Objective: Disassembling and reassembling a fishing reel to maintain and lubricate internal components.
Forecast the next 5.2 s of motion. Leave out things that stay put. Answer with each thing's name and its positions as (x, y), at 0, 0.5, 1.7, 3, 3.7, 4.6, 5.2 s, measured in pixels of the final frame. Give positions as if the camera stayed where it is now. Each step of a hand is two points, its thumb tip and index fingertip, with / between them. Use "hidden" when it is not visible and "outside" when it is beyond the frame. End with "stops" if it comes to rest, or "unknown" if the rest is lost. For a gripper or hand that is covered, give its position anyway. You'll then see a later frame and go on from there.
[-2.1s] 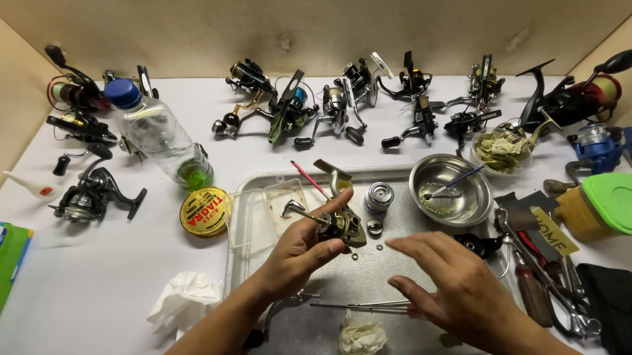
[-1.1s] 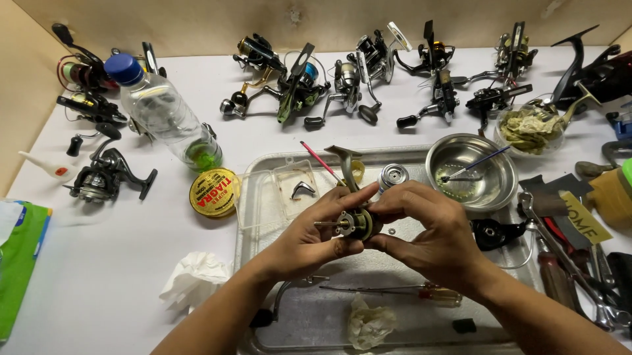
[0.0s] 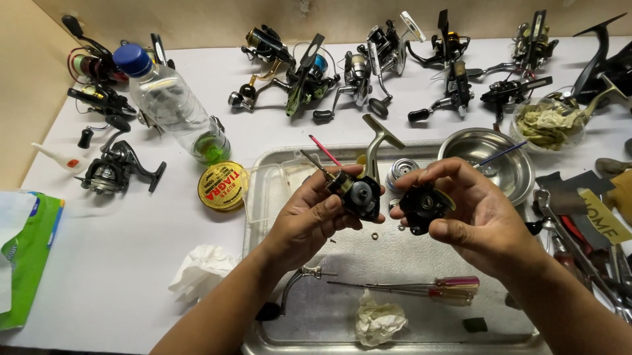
fishing reel body with shaft: (359, 194) (355, 190) (326, 168) (339, 191) (328, 189) (266, 152) (276, 172)
metallic reel side cover: (425, 207) (409, 224) (438, 217) (427, 223) stops
long red-handled screwdriver: (405, 291) (405, 291) (405, 291) (405, 291) (403, 289) (409, 294) (413, 193)
left hand: (339, 201)/(359, 172) (333, 194)/(354, 165) (306, 174)/(318, 146) (322, 182)/(347, 163) (310, 170)/(310, 174) (263, 129)/(266, 130) (286, 155)/(280, 160)
right hand: (434, 229)/(426, 186) (421, 247)/(418, 202) (435, 238)/(436, 207) (459, 266)/(459, 261) (449, 294)/(450, 280) (448, 309)/(445, 289) (459, 204)/(452, 198)

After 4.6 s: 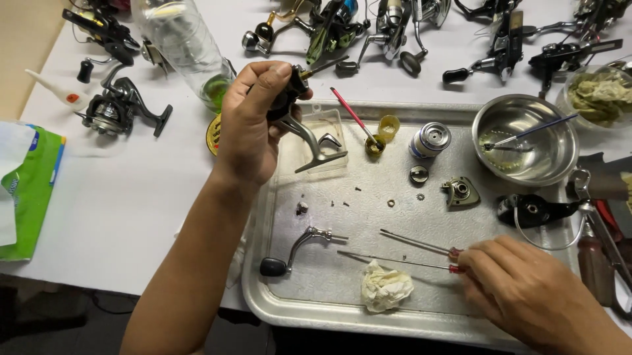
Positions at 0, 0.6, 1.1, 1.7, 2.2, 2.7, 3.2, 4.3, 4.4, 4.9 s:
fishing reel body with shaft: (284, 97) (293, 123) (299, 134) stops
long red-handled screwdriver: (423, 264) (449, 157) (422, 162) (420, 162) (420, 163) (415, 169) (415, 162) stops
left hand: (284, 69)/(286, 71) (306, 103)/(298, 110) (312, 114)/(305, 119) (318, 117)/(308, 122) (317, 116)/(308, 122) (323, 118)/(311, 124) (318, 115)/(301, 124) stops
right hand: (460, 282)/(460, 262) (497, 174)/(488, 167) (457, 174)/(454, 176) (456, 172)/(452, 175) (457, 174)/(454, 179) (450, 175)/(438, 186) (440, 177)/(446, 169) (435, 170)/(449, 158) (434, 170)/(439, 172) (430, 172)/(449, 168)

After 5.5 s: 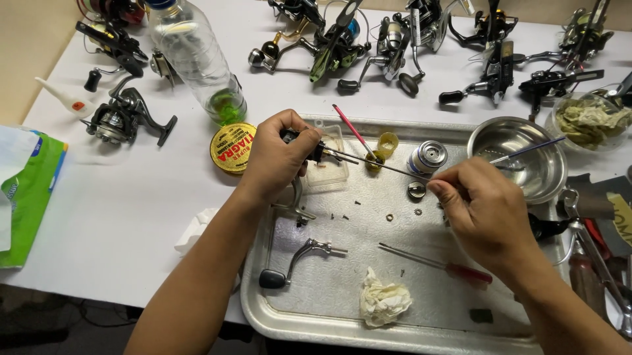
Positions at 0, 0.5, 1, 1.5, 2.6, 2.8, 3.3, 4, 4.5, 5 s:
long red-handled screwdriver: (416, 176) (416, 175) (415, 178) (413, 179) (408, 176) (408, 178) (410, 176) (409, 179) (408, 177) (405, 183)
right hand: (434, 185)/(437, 187) (424, 190)/(439, 179) (424, 192)/(438, 189) (424, 191)/(428, 184) (421, 187)/(420, 181) (420, 190)/(421, 182) (428, 186)/(426, 181) (426, 185)/(423, 183) (423, 188)/(423, 186) (420, 193)/(419, 191)

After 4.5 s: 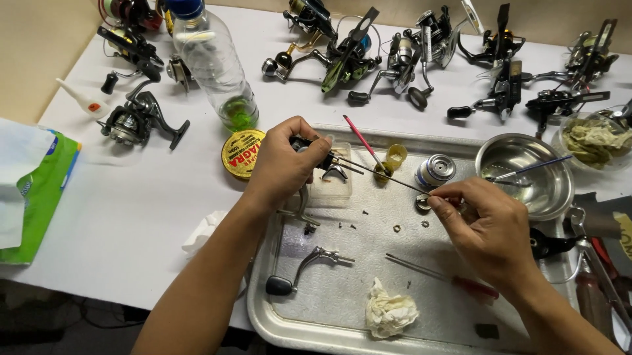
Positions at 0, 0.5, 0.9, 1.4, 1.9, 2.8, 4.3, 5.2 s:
long red-handled screwdriver: (418, 189) (414, 196) (412, 197) (405, 215) (412, 195) stops
right hand: (432, 201)/(432, 199) (429, 206)/(429, 204) (427, 206)/(427, 206) (425, 221)/(402, 235) (423, 210)/(427, 196) (429, 207)/(432, 211) (422, 211)/(436, 208) (422, 206)/(422, 202)

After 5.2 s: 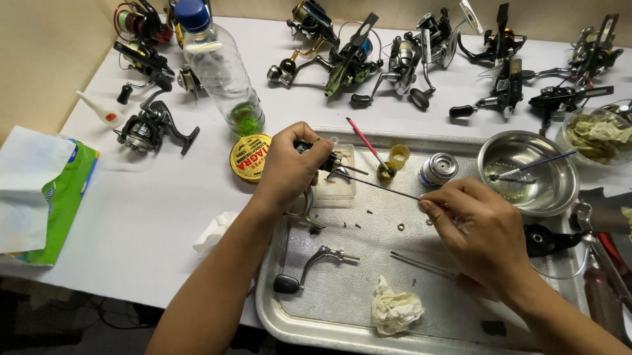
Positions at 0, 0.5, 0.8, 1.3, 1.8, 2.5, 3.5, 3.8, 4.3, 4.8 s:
long red-handled screwdriver: (413, 197) (414, 198) (412, 200) (413, 198) (419, 194) (420, 194) (416, 200) (422, 195) (424, 194) (427, 191)
right hand: (425, 204)/(425, 201) (424, 205)/(429, 202) (423, 203)/(422, 204) (418, 205)/(430, 203) (432, 207)/(428, 195) (434, 206)/(429, 197) (425, 210)/(417, 198) (428, 208)/(431, 198) (431, 207)/(440, 203) (435, 202)/(444, 199)

